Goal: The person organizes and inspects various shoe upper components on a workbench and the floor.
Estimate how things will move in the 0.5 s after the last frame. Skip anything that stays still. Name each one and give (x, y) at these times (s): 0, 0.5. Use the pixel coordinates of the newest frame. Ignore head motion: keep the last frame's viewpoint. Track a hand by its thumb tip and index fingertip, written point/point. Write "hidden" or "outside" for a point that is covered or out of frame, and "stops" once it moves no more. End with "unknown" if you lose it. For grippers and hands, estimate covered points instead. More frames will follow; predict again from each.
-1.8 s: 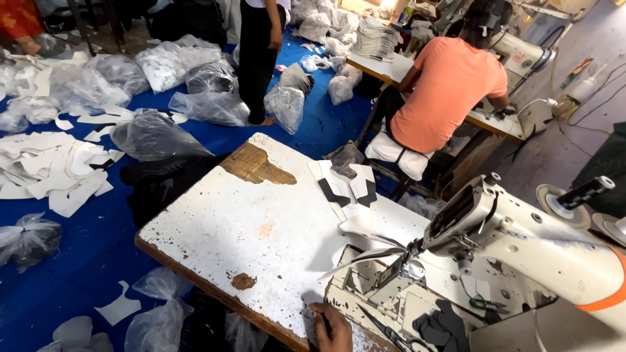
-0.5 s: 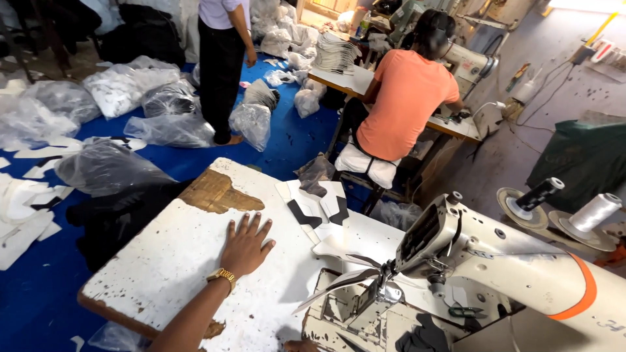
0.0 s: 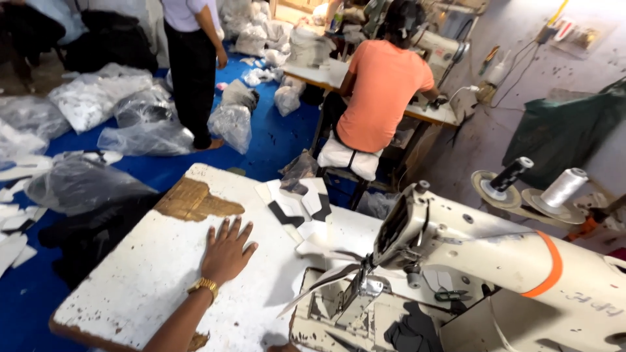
left hand: (255, 247)/(249, 225) (247, 237)/(234, 219)

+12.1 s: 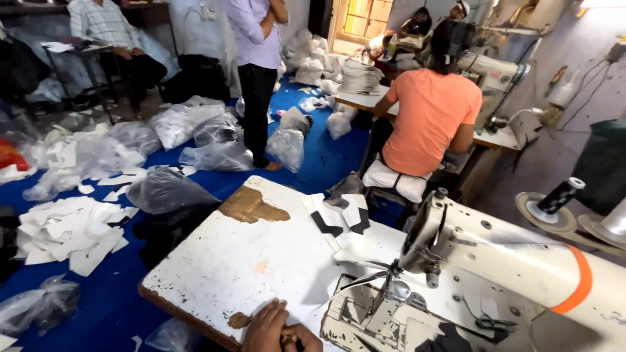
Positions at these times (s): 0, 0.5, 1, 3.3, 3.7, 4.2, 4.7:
left hand: (287, 325)/(284, 313) (295, 319)/(291, 307) stops

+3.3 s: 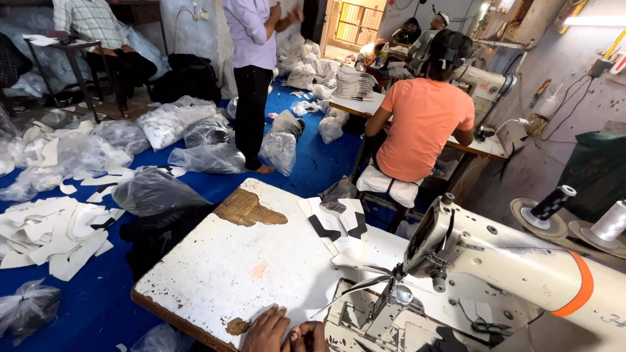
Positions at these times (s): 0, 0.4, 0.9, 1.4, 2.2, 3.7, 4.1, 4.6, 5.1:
left hand: (291, 329)/(285, 321) (290, 330)/(286, 318) (291, 329)/(286, 318) (289, 328)/(287, 318) (298, 324)/(294, 319) (313, 311)/(305, 309) (312, 310)/(306, 306) stops

